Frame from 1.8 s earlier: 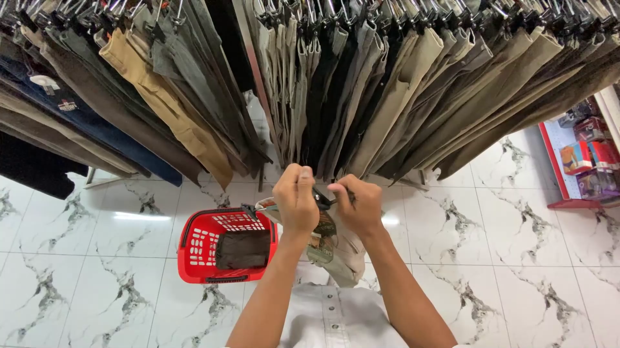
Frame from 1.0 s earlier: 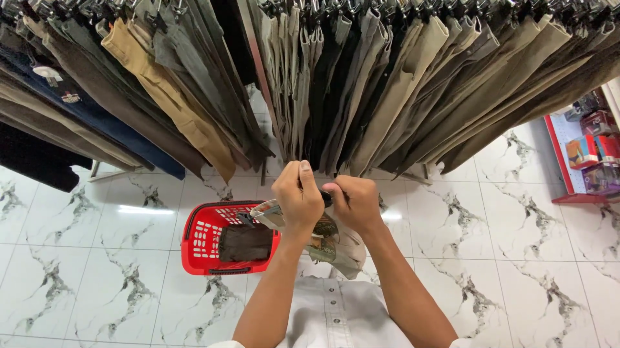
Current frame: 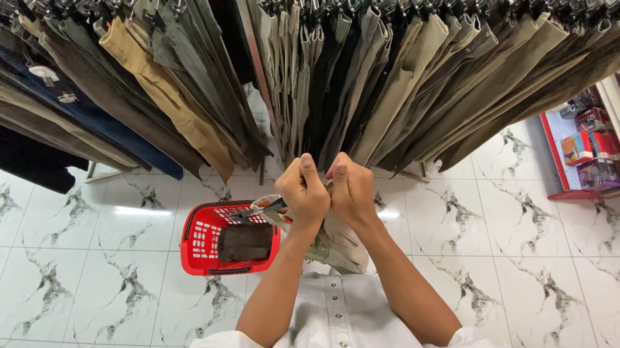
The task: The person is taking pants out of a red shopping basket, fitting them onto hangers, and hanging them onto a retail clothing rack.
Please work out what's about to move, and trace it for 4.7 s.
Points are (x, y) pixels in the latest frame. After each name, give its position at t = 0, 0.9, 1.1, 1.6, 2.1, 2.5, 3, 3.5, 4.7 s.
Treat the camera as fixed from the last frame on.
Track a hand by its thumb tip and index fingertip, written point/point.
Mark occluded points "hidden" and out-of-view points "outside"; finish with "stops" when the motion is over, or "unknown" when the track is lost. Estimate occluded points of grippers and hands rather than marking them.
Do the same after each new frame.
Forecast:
beige pants with tags: (335, 244) (330, 226) (333, 222) (320, 223) (316, 211) (318, 220) (307, 225) (316, 209) (330, 201)
black and metal clip hanger: (281, 206) (281, 191) (308, 169) (315, 171) (287, 159) (273, 165) (291, 184) (324, 168) (361, 170)
left hand: (299, 154)/(316, 186) (307, 143)/(317, 173) (327, 165)/(325, 163) (328, 174)/(330, 162) (305, 166)/(301, 151) (328, 183)/(337, 161) (253, 182)/(246, 173) (283, 189)/(272, 166) (281, 171)/(287, 177)
right hand: (346, 161)/(329, 181) (342, 136)/(330, 171) (341, 134)/(332, 167) (327, 201)/(331, 153) (343, 206)/(354, 189) (332, 219)/(347, 152) (335, 170)/(339, 158) (383, 156)/(389, 162) (441, 176)/(429, 189)

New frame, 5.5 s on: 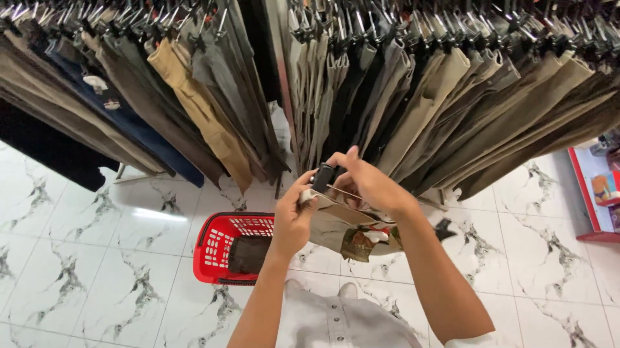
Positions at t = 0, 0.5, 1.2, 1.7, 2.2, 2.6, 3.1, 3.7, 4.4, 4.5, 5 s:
beige pants with tags: (347, 230) (349, 236) (339, 243) (344, 252) (339, 252) (332, 246) (331, 243) (343, 229) (342, 203) (353, 198) (405, 183)
black and metal clip hanger: (373, 206) (373, 204) (389, 205) (389, 216) (384, 212) (379, 213) (378, 205) (358, 189) (399, 164) (409, 154) (494, 130)
left hand: (317, 196)/(319, 199) (313, 195)/(316, 201) (311, 197)/(314, 189) (320, 200)/(325, 199) (326, 206)/(323, 195) (319, 207)/(316, 194) (328, 207)/(321, 190) (322, 190)/(314, 181) (318, 201)/(306, 149) (333, 205)/(323, 169) (336, 203)/(333, 196)
right hand: (350, 148)/(323, 177) (321, 180)/(317, 182) (337, 179)/(331, 182) (352, 153)/(340, 185) (348, 153)/(345, 190) (334, 158)/(336, 194) (338, 155)/(334, 191) (360, 182)/(365, 195) (379, 170)/(397, 154) (385, 162)/(406, 147) (475, 132)/(501, 124)

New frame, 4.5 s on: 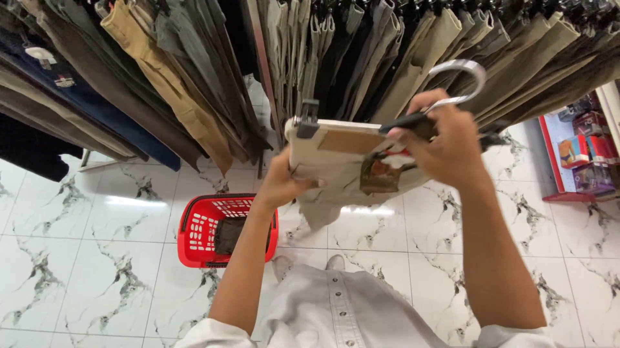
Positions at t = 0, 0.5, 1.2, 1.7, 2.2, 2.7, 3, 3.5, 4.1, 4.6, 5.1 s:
beige pants with tags: (349, 174) (402, 155) (401, 175) (394, 165) (388, 161) (344, 175) (344, 210) (338, 199) (321, 199) (310, 193) (327, 192)
black and metal clip hanger: (407, 124) (498, 95) (495, 122) (496, 117) (478, 121) (397, 148) (345, 170) (294, 164) (266, 154) (252, 155) (266, 161)
left hand: (326, 182)/(315, 144) (329, 180)/(325, 173) (336, 204)/(354, 197) (329, 198)/(343, 191) (311, 195)/(316, 198) (322, 197)/(312, 197) (343, 184)/(346, 157) (312, 181)/(303, 171) (289, 164)/(273, 158) (279, 161)/(260, 156) (291, 168)/(275, 165)
right hand: (382, 134)/(404, 117) (477, 98)/(504, 88) (479, 125)/(501, 114) (482, 115)/(505, 109) (460, 116)/(481, 113) (387, 153)/(392, 146) (352, 178)/(350, 168) (352, 213)/(369, 202) (345, 202)/(343, 199) (338, 206)/(341, 210) (353, 209)/(350, 201)

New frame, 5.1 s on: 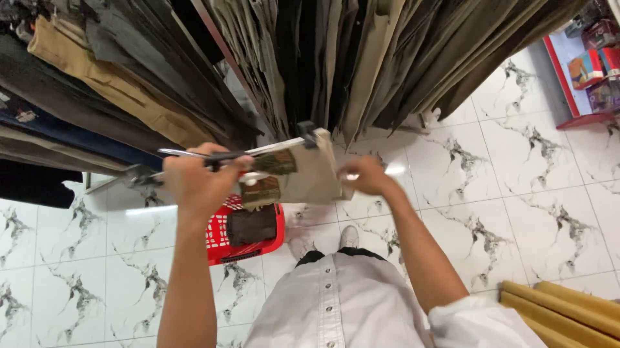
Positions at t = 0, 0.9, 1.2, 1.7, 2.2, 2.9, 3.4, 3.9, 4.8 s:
beige pants with tags: (295, 176) (333, 187) (354, 164) (341, 146) (342, 179) (329, 185) (323, 182) (314, 200) (288, 173)
black and metal clip hanger: (221, 158) (345, 144) (374, 127) (388, 116) (362, 135) (341, 173) (333, 164) (304, 161) (259, 126)
left hand: (251, 159)/(231, 160) (269, 192)/(267, 187) (294, 197)/(293, 193) (298, 199)/(298, 196) (295, 205)/(297, 202) (289, 210)/(289, 210) (288, 209)/(289, 208) (321, 154)/(312, 140) (265, 141)/(266, 131)
right hand: (339, 183)/(335, 175) (338, 160)/(341, 157) (359, 145)/(360, 139) (382, 131)/(381, 127) (363, 144)/(363, 139) (346, 188)/(341, 189) (340, 178)/(335, 180) (316, 194)/(294, 179) (406, 151)/(400, 143)

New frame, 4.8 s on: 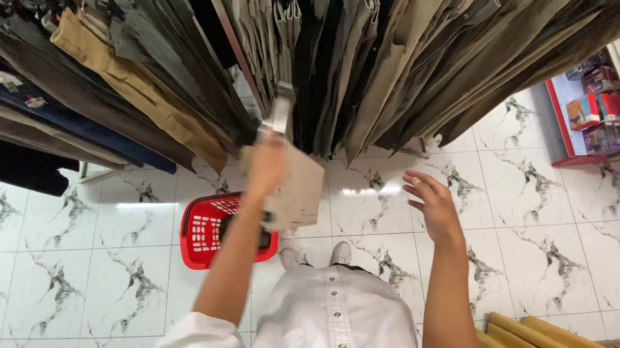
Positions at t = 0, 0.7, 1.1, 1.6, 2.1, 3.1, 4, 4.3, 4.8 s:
beige pants with tags: (295, 189) (303, 177) (315, 173) (260, 152) (240, 119) (232, 45) (240, 95) (245, 87) (250, 85)
black and metal clip hanger: (273, 140) (277, 143) (305, 139) (221, 99) (194, 15) outside outside outside outside
left hand: (277, 155)/(279, 145) (286, 136)/(289, 128) (315, 135)/(312, 117) (217, 69)/(223, 66) outside outside outside outside (216, 60)/(207, 42)
right hand: (414, 180)/(407, 171) (410, 153)/(404, 146) (316, 194)/(319, 142) (267, 179)/(260, 140) outside outside (182, 5)/outside (200, 34)/outside (254, 63)/(277, 53)

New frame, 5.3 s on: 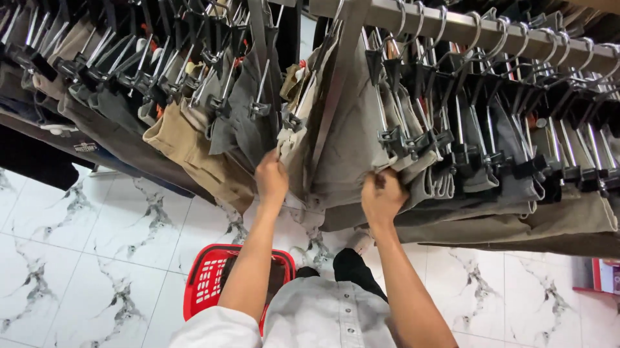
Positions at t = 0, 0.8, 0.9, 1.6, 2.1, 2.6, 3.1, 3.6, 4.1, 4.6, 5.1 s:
beige pants with tags: (295, 159) (316, 160) (306, 178) stops
red shopping basket: (232, 285) (232, 285) (232, 285) (232, 285) (232, 285) (238, 290) (242, 297) (247, 299) (241, 295) (236, 310) (237, 310)
dark olive folded pants: (271, 278) (271, 278) (271, 278) (271, 278) (271, 278) (245, 283) (260, 261) (253, 265) (246, 266) (240, 297) (231, 305)
left hand: (277, 166)/(279, 153) (331, 221)/(323, 204) (335, 250)/(334, 236) outside outside (246, 326)/(245, 327) (240, 334)/(238, 336) (227, 336)/(200, 346) (222, 334)/(201, 344) (212, 341)/outside (228, 327)/(208, 332)
right hand: (376, 177)/(374, 185) (351, 228)/(347, 224) (348, 259)/(342, 253) outside outside (259, 301)/(262, 288) (259, 283)/(260, 282) (252, 285)/(254, 278) (245, 287)/(246, 280) (240, 302)/(239, 302) (226, 306)/(223, 305)

